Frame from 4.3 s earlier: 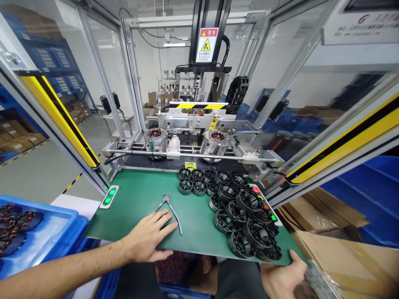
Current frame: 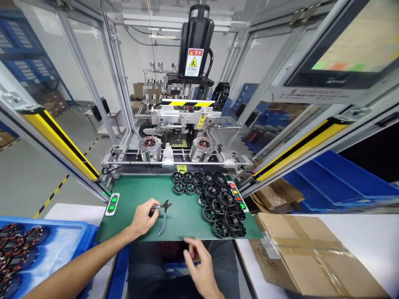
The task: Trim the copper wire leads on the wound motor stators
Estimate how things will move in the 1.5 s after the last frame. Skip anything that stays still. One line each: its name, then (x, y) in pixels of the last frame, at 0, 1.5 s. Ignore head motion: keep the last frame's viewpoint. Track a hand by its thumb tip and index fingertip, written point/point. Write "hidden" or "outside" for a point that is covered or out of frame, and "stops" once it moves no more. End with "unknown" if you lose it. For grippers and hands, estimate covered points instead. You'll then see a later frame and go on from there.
blue-handled wire cutters: (161, 212) (202, 248)
left hand: (156, 209)/(159, 209) (164, 228)/(168, 225)

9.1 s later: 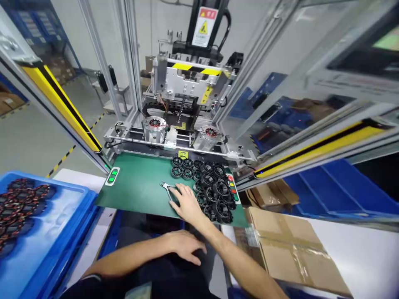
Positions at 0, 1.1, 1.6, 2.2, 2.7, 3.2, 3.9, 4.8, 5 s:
copper-wound stator: (155, 123) (155, 122) (156, 117) (127, 174) (130, 176) stops
copper-wound stator: (211, 132) (211, 132) (212, 159) (149, 184) (147, 180) (145, 177) stops
unwound black and steel stator core: (176, 172) (176, 172) (176, 172) (176, 172) (176, 172) (173, 178) (181, 221) (180, 220) (179, 216)
unwound black and steel stator core: (188, 174) (188, 174) (188, 174) (188, 174) (190, 173) (194, 177) (216, 211) (202, 201) (200, 197)
right hand: (171, 199)/(169, 186) (216, 146)/(212, 139) (218, 171)/(220, 172) (151, 191)/(152, 191) (187, 176)/(187, 173) (192, 185)/(194, 182) (223, 232)/(205, 194) (211, 205)/(187, 190) (210, 201)/(189, 190)

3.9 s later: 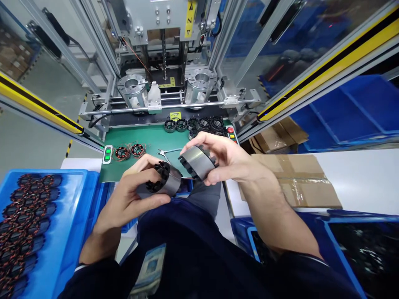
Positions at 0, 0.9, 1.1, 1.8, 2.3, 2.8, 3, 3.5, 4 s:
unwound black and steel stator core: (165, 180) (164, 181) (163, 178) (150, 168) (149, 171) (152, 165) (153, 164) (153, 166) (169, 168)
unwound black and steel stator core: (199, 163) (183, 157) (182, 153) (192, 104) (209, 69) (206, 72) (207, 72) (197, 85) (188, 77)
left hand: (170, 199)/(161, 193) (166, 197)/(157, 192) (163, 192)/(157, 189) (148, 167)/(153, 165) (145, 169)/(147, 161) (131, 157)/(149, 153) (129, 155)/(151, 152) (124, 157)/(149, 155) (142, 163)/(159, 157)
right hand: (204, 181)/(188, 149) (191, 158)/(170, 150) (192, 154)/(173, 150) (191, 109)/(190, 98) (202, 85)/(204, 65) (208, 86)/(204, 71) (207, 87)/(204, 72) (186, 99)/(191, 74) (155, 173)/(134, 161)

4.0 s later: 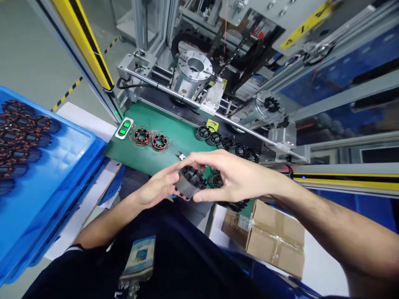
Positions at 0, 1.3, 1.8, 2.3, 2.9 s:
unwound black and steel stator core: (190, 183) (207, 60) (198, 60) (188, 58) (187, 67)
left hand: (178, 174)/(188, 168) (134, 146)/(132, 143) (132, 147)/(131, 144) (129, 147)/(130, 146) (139, 144)/(128, 136)
right hand: (195, 202)/(175, 172) (190, 78)/(195, 58) (160, 22)/(165, 37) (172, 11)/(165, 28) (255, 73)/(248, 82)

